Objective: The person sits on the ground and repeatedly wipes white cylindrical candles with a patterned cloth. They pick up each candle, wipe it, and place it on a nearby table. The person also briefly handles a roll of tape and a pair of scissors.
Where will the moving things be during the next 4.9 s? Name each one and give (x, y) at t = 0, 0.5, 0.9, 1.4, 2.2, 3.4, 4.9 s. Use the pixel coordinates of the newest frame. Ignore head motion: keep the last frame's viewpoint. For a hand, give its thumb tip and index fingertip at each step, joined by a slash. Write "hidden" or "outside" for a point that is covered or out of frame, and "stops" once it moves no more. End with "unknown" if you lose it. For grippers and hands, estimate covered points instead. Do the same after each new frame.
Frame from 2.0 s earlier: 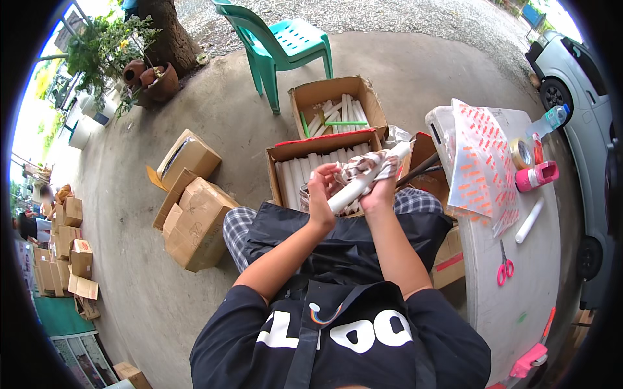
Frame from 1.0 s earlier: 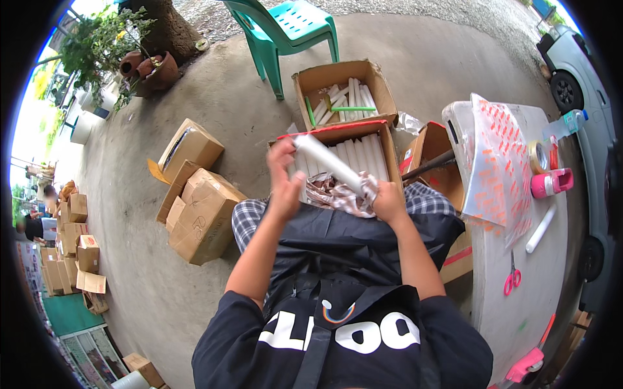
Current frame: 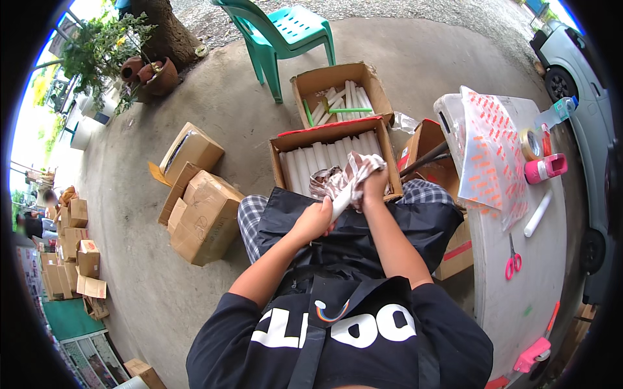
white candle: (344, 197) (339, 191) (333, 183) (335, 189) (333, 176) (334, 197) (322, 202)
brown and white patterned cloth: (349, 176) (356, 175) (364, 167) (353, 190) stops
pink-handled scissors: (513, 260) (513, 260) (513, 260) (513, 260) (511, 260) (364, 214) (345, 215)
left hand: (332, 199)/(331, 219) (317, 200)/(324, 223) (339, 199)/(332, 181) (344, 199)/(339, 173) (340, 187)/(336, 161) (342, 206)/(337, 185) (323, 194)/(327, 192)
right hand: (366, 160)/(363, 158) (370, 152)/(357, 144) (376, 157)/(375, 143) (347, 188)/(346, 182) (513, 273)/(519, 270) (365, 224)/(378, 211) (346, 220)/(359, 205)

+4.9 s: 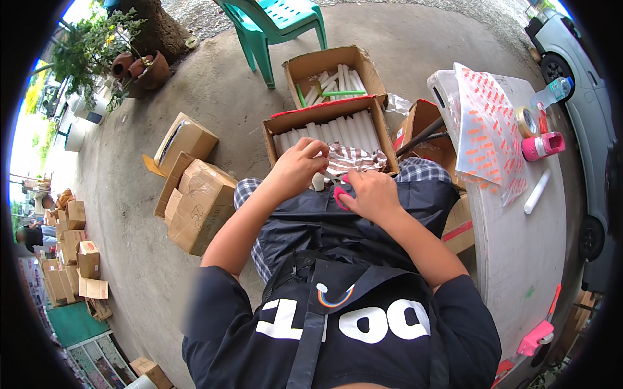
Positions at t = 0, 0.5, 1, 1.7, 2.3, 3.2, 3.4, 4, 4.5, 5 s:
white candle: (318, 181) (319, 180) (301, 162) (499, 187) (530, 217) (532, 195) stops
white candle: hidden hidden hidden hidden hidden (288, 152) (281, 153) (348, 180) (335, 180) (338, 181)
brown and white patterned cloth: (354, 160) (354, 160) (354, 160) (354, 160) (354, 160) (333, 161) (343, 143) (353, 142) (384, 142) (383, 156)
pink-handled scissors: (342, 193) (343, 190) (357, 176) (373, 161) (373, 161) (373, 161) hidden hidden hidden hidden
left hand: (319, 171)/(322, 169) (323, 167)/(325, 166) (290, 151)/(269, 131) (332, 158)/(333, 151) (315, 147)/(314, 144) (269, 177)/(261, 174) (292, 170)/(293, 176) (346, 204)/(342, 203) (329, 204)/(327, 205) (329, 202)/(323, 195)
right hand: (343, 198)/(355, 182) (344, 195)/(355, 184) (358, 180)/(363, 176) (514, 188)/(508, 173) (535, 217)/(540, 213) (345, 155)/(342, 151) (373, 123)/(362, 119) (369, 127)/(363, 124) (366, 127)/(361, 128) (388, 138)/(367, 142)

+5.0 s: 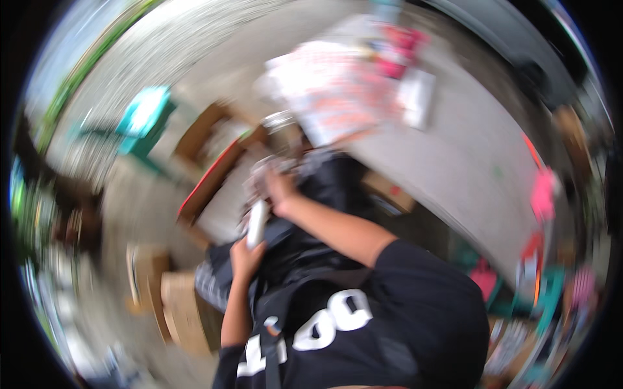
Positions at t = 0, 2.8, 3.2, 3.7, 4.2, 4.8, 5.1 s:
white candle: (257, 223) (199, 272) (211, 207) (179, 208) (221, 199) (218, 199) (223, 208)
brown and white patterned cloth: (263, 183) (188, 358) (188, 358) (242, 223) (221, 198) (212, 212) (236, 207)
tape roll in red dispenser: (530, 259) outside hidden hidden hidden hidden hidden
left hand: (262, 244)/(256, 241) (174, 291)/(168, 283) (243, 226)/(239, 227) (204, 211)/(207, 209) (240, 223)/(232, 221) (180, 252)/(177, 227) (225, 215)/(217, 210)
right hand: (268, 161)/(256, 177) (159, 383)/outside (142, 304)/(139, 301) (250, 209)/(250, 208) (225, 198)/(217, 174) (219, 184)/(207, 184) (244, 195)/(247, 188)

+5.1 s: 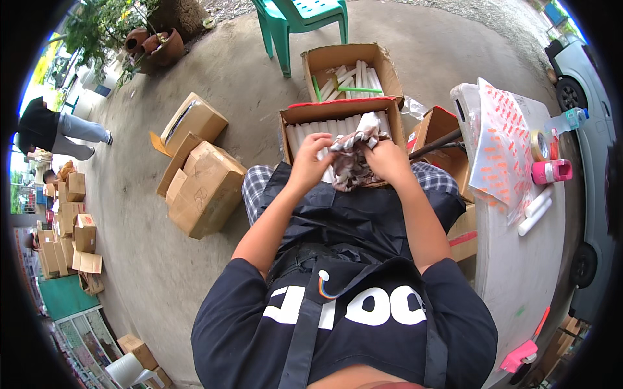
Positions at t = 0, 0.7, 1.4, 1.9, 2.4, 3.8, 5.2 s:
white candle: (341, 146) (352, 159) (352, 159) hidden hidden (357, 175) (354, 173)
brown and white patterned cloth: (354, 156) (391, 158) (397, 169) (349, 151) (389, 151) (382, 135) (360, 188)
left hand: (335, 152)/(331, 142) (278, 113)/(305, 104) unknown
right hand: (364, 151)/(369, 146) (408, 128)/(400, 130) (429, 128)/(416, 138) (332, 151)/(348, 131) (396, 146)/(397, 132) (426, 125)/(401, 111) (371, 163)/(359, 186)

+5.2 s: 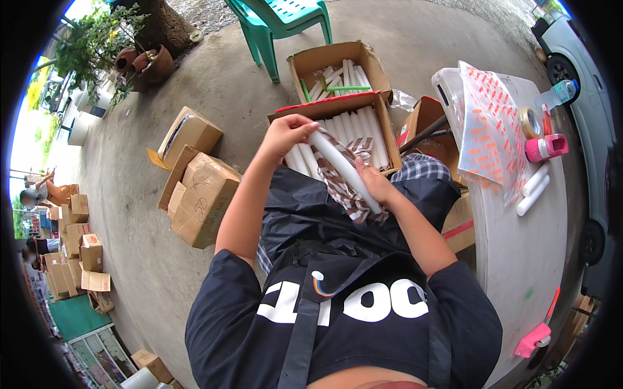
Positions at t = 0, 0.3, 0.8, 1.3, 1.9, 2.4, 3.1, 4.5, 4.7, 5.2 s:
white candle: (344, 169) (353, 182) (359, 176) (331, 136) (297, 135) (330, 141) (353, 203) (358, 165) (354, 129) (310, 163)
brown and white patterned cloth: (349, 183) (358, 181) (352, 189) (374, 172) (359, 186) (357, 208) (365, 168) (347, 159) (335, 165) (338, 182)
left hand: (315, 125)/(315, 128) (309, 140)/(311, 144) (326, 169)/(327, 162) (311, 176)/(306, 175) (314, 180)/(309, 191) (340, 195)/(338, 201) (339, 245)/(325, 244) (309, 156)/(323, 159) (298, 148)/(304, 140) (304, 152)/(302, 145)
right hand: (358, 157)/(350, 182) (366, 168)/(359, 188) (364, 174)/(355, 160) (396, 158)/(379, 153) (373, 213)/(367, 192) (379, 192)/(383, 162) (413, 126)/(384, 122) (383, 133)/(358, 138) (338, 160)/(334, 152) (339, 150)/(326, 163)

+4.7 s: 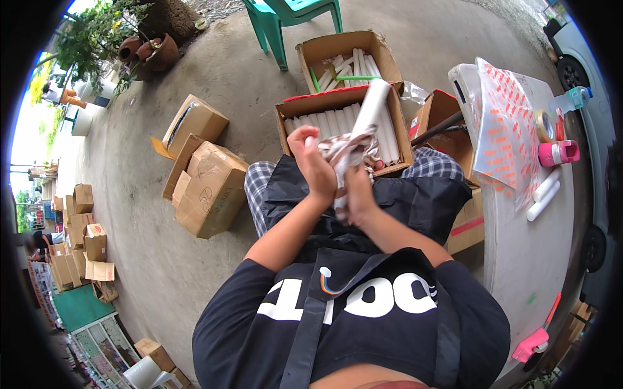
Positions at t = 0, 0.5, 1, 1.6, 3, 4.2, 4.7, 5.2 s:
white candle: (366, 119) (320, 154) (318, 165) (302, 162) (338, 157) (319, 175) (315, 177) (317, 169)
brown and white patterned cloth: (349, 160) (349, 174) (349, 175) (339, 188) stops
pink-handled scissors: (377, 165) (377, 165) (372, 168) (367, 171) (374, 175) (368, 174) (360, 176) (357, 164)
left hand: (307, 138)/(314, 129) (314, 143)/(312, 135) (336, 172)/(321, 151) (309, 154)/(303, 140) (345, 166)/(341, 147) (339, 146)/(339, 144) (331, 145)/(333, 146) (334, 127)/(339, 118)
right hand: (348, 151)/(344, 142) (348, 140)/(334, 152) (378, 153)/(379, 148) (373, 176)/(376, 176) (378, 179)/(383, 161) (365, 175)/(368, 157) (360, 173)/(363, 154) (356, 167)/(361, 150)

